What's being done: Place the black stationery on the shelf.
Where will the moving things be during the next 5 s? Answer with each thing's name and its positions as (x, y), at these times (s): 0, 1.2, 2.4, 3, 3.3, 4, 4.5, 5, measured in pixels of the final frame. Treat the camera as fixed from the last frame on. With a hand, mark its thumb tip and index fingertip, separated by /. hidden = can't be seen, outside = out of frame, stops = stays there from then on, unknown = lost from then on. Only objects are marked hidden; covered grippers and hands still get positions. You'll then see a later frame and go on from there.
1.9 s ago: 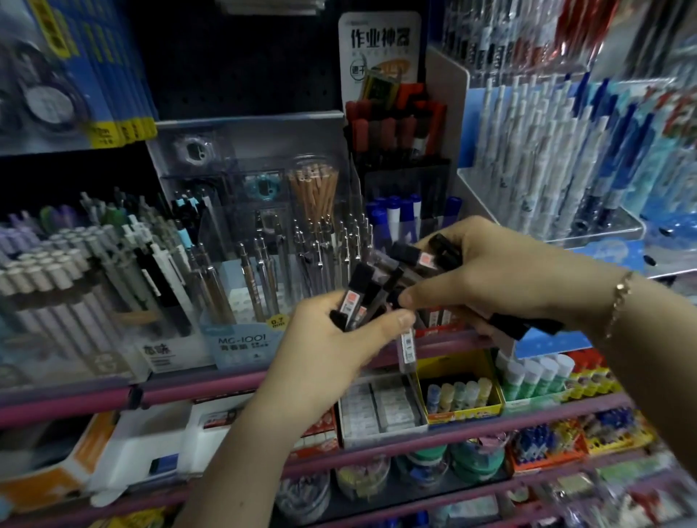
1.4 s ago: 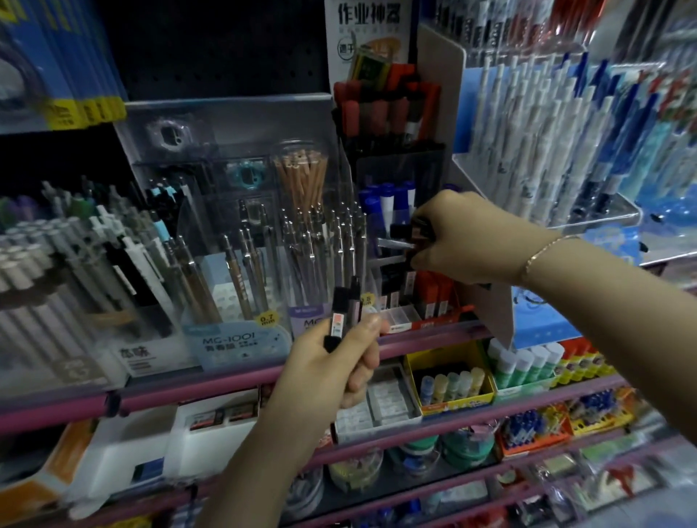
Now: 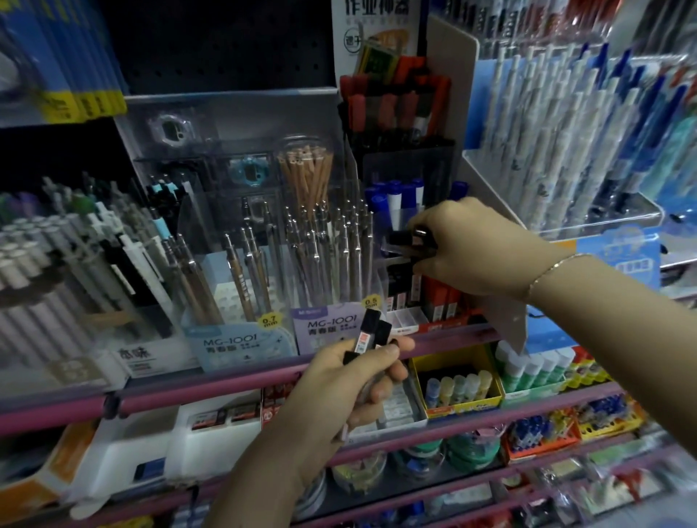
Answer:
bunch of black-capped lead tubes: (368, 337) (335, 306) (332, 333) (343, 341) (364, 335) (391, 362) (371, 346) (366, 351)
bunch of black lead tubes and pens: (412, 242) (465, 273) (403, 258) (408, 259) (448, 299) (475, 306) (508, 294) (477, 301)
black-capped lead tube: hidden (398, 258) (396, 297) hidden hidden hidden hidden hidden
black-capped lead tube: hidden hidden hidden hidden hidden (407, 335) (426, 324) (411, 347)
left hand: (392, 352)/(411, 354) (375, 297)/(385, 326) (366, 339)/(378, 347) (387, 341)/(398, 346) (406, 325)/(424, 354) (401, 323)/(432, 342) (400, 350)/(410, 371) (403, 354)/(419, 375)
right hand: (408, 261)/(399, 242) (386, 299)/(426, 300) (391, 280)/(381, 262) (391, 280)/(405, 277) (387, 319)/(400, 326) (412, 318)/(447, 338) (440, 285)/(457, 308) (416, 320)/(432, 316)

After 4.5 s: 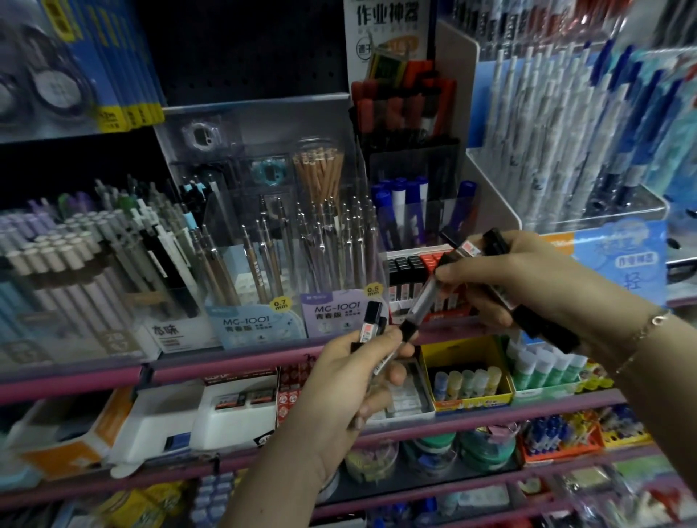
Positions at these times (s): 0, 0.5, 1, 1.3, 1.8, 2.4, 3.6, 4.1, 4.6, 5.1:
bunch of black-capped lead tubes: (371, 330) (365, 333) (381, 345) (374, 340) (361, 327) (372, 315) (364, 323) (366, 318) (368, 320) (350, 303)
bunch of black lead tubes and pens: (495, 281) (468, 288) (428, 230) (414, 243) (404, 256) (458, 273) (416, 257) (411, 259) (450, 266) (453, 314)
black-capped lead tube: (419, 308) (406, 330) (417, 273) (399, 284) (393, 285) hidden hidden hidden hidden hidden
black-capped lead tube: hidden hidden hidden hidden (382, 327) (402, 327) (396, 289) (397, 288) hidden hidden
black-capped lead tube: hidden hidden hidden hidden hidden hidden hidden hidden (419, 262) (418, 307)
left hand: (397, 334)/(408, 355) (398, 336)/(414, 357) (398, 347)/(409, 328) (392, 340)/(403, 320) (383, 331)/(387, 334) (398, 329)/(413, 330) (387, 322)/(398, 316) (388, 320)/(396, 309) (397, 319)/(409, 312) (389, 298)/(395, 301)
right hand: (433, 272)/(448, 294) (410, 305)/(425, 302) (410, 251)/(427, 235) (389, 264)/(406, 252) (393, 268)/(395, 268) (410, 297)/(425, 291) (400, 266)/(400, 265) (394, 266)/(398, 271) (401, 279)/(413, 283) (407, 320)/(400, 313)

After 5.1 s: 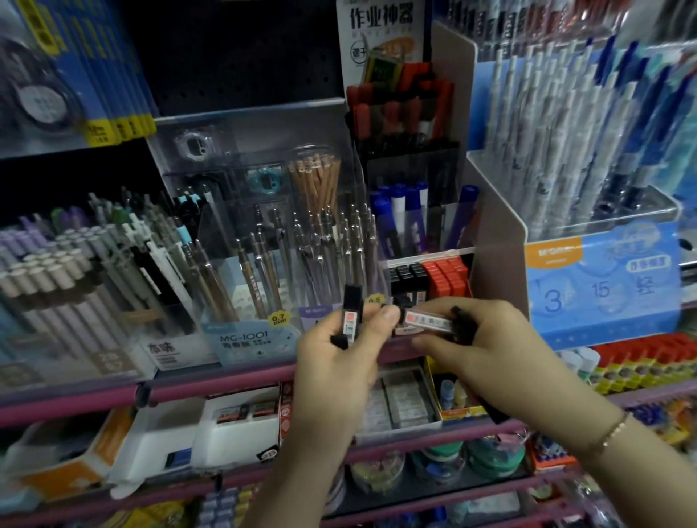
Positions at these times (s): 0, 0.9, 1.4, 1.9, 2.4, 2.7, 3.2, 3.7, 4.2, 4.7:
bunch of black-capped lead tubes: (351, 318) (400, 352) (430, 373) (358, 350) (436, 262) (427, 274) (440, 270) (415, 370) (373, 331) (433, 279)
bunch of black lead tubes and pens: (460, 327) (460, 352) (487, 312) (481, 342) (482, 344) (490, 348) (504, 376) (489, 312) (497, 339) (476, 358)
black-capped lead tube: (423, 320) (407, 313) (411, 316) hidden hidden hidden hidden hidden hidden hidden
black-capped lead tube: hidden hidden hidden (404, 362) (424, 296) (415, 306) hidden hidden hidden hidden
black-capped lead tube: hidden hidden hidden hidden hidden hidden hidden (453, 345) (422, 344) (435, 308)
left hand: (391, 312)/(397, 314) (408, 303)/(412, 279) (495, 379)/(456, 412) (388, 349)/(401, 386) (438, 266)/(421, 273) (425, 281)/(406, 274) (452, 269)/(436, 283) (461, 375)/(443, 411) (424, 342)/(400, 371) (435, 281)/(421, 291)
right hand: (411, 333)/(404, 327) (425, 350)/(413, 316) (436, 298)/(434, 304) (417, 353)/(417, 364) (431, 342)/(430, 340) (444, 350)/(441, 347) (455, 316)/(442, 328) (463, 271)/(447, 262) (440, 339)/(424, 345) (443, 353)/(436, 309)

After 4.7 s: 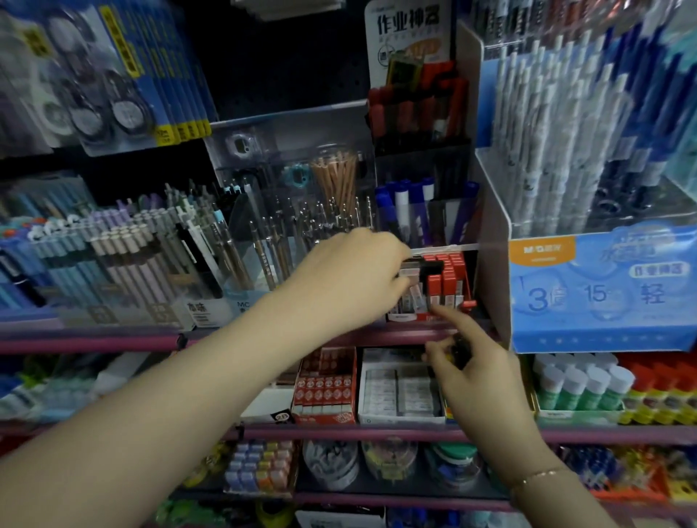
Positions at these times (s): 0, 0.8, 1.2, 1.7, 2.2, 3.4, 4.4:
bunch of black-capped lead tubes: (418, 269) (428, 279) (422, 310) (373, 279) (376, 279) (365, 271) (373, 303)
bunch of black lead tubes and pens: (460, 351) (453, 348) (439, 384) (431, 360) (420, 342) (446, 327) (449, 353)
black-capped lead tube: hidden hidden hidden (417, 325) (428, 316) (411, 313) (405, 334)
left hand: (419, 270)/(407, 279) (417, 270)/(408, 262) (455, 329)/(444, 339) (412, 302)/(403, 315) (408, 293)/(403, 314) (389, 292)/(384, 311) (389, 314)/(384, 322)
right hand: (429, 342)/(426, 300) (419, 355)/(406, 350) (400, 356)/(393, 361) (402, 341)/(402, 340) (412, 324)/(409, 344) (434, 300)/(421, 316) (419, 348)/(399, 332)

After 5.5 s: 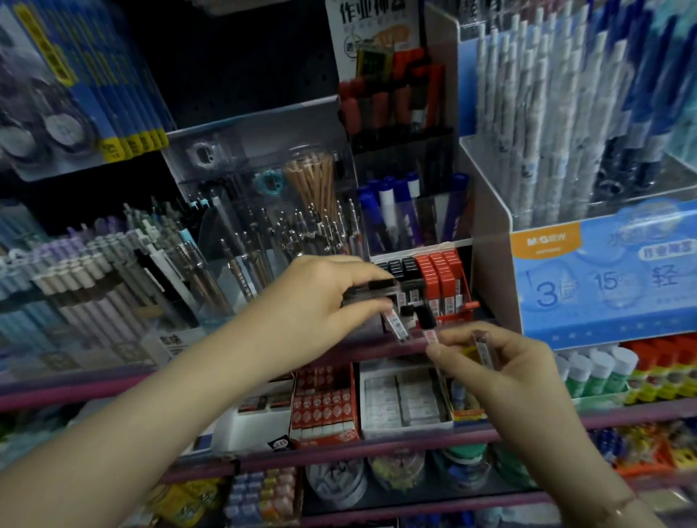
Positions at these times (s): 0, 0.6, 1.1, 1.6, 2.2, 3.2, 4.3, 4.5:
bunch of black-capped lead tubes: (376, 290) (423, 272) (409, 262) (409, 278) (379, 264) (366, 315) (369, 310) (373, 308)
black-capped lead tube: (395, 322) (401, 304) hidden hidden hidden hidden hidden hidden
black-capped lead tube: (429, 329) (432, 311) (406, 294) (406, 301) hidden hidden hidden hidden
black-capped lead tube: (484, 351) (452, 340) hidden hidden (433, 307) (409, 261) (395, 269) (371, 258)
left hand: (394, 303)/(402, 274) (413, 269)/(415, 260) (392, 264)/(403, 267) (398, 278)/(406, 285) (401, 264)/(408, 269) (384, 321)/(402, 333) (387, 315)/(401, 284) (394, 313)/(403, 325)
right hand: (423, 350)/(430, 352) (420, 324)/(424, 307) (411, 318)/(410, 290) (400, 316)/(404, 306) (444, 316)/(422, 281) (413, 236)/(394, 240) (403, 267)/(390, 256) (383, 263)/(360, 257)

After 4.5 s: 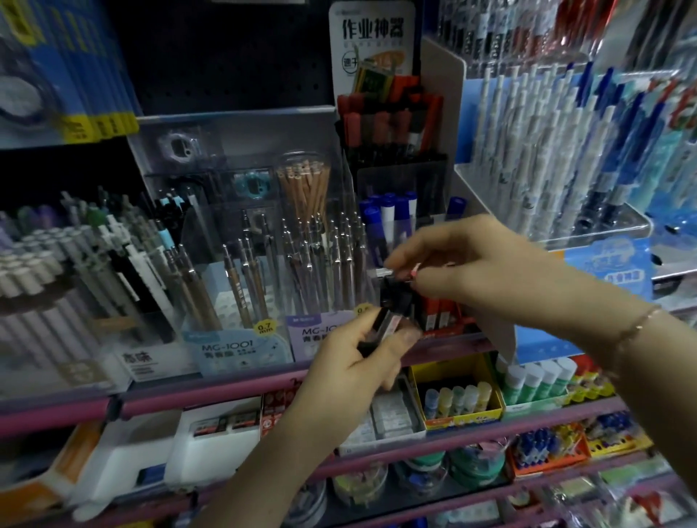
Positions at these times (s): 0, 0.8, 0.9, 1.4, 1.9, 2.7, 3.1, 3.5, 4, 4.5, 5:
black-capped lead tube: (392, 273) (418, 305) (415, 308) hidden hidden hidden hidden hidden hidden hidden hidden
black-capped lead tube: hidden hidden hidden hidden hidden (371, 340) (379, 339) (374, 353) (376, 361) (418, 317) (417, 313)
left hand: (411, 328)/(414, 340) (383, 329)/(412, 344) (385, 325)/(414, 341) (398, 326)/(422, 353) (418, 324)/(441, 344) (425, 339)/(417, 321) (427, 329)/(429, 353) (396, 348)/(417, 349) (388, 330)/(419, 334) (418, 344)/(421, 324) (386, 335)/(399, 298)
right hand: (403, 279)/(382, 272) (421, 294)/(412, 283) (415, 295)/(405, 280) (415, 289)/(403, 276) (403, 293)/(410, 275) (419, 284)/(419, 290) (424, 277)/(419, 270) (411, 281)/(403, 272) (412, 293)/(401, 280) (411, 291)/(410, 290) (419, 297)/(407, 289)

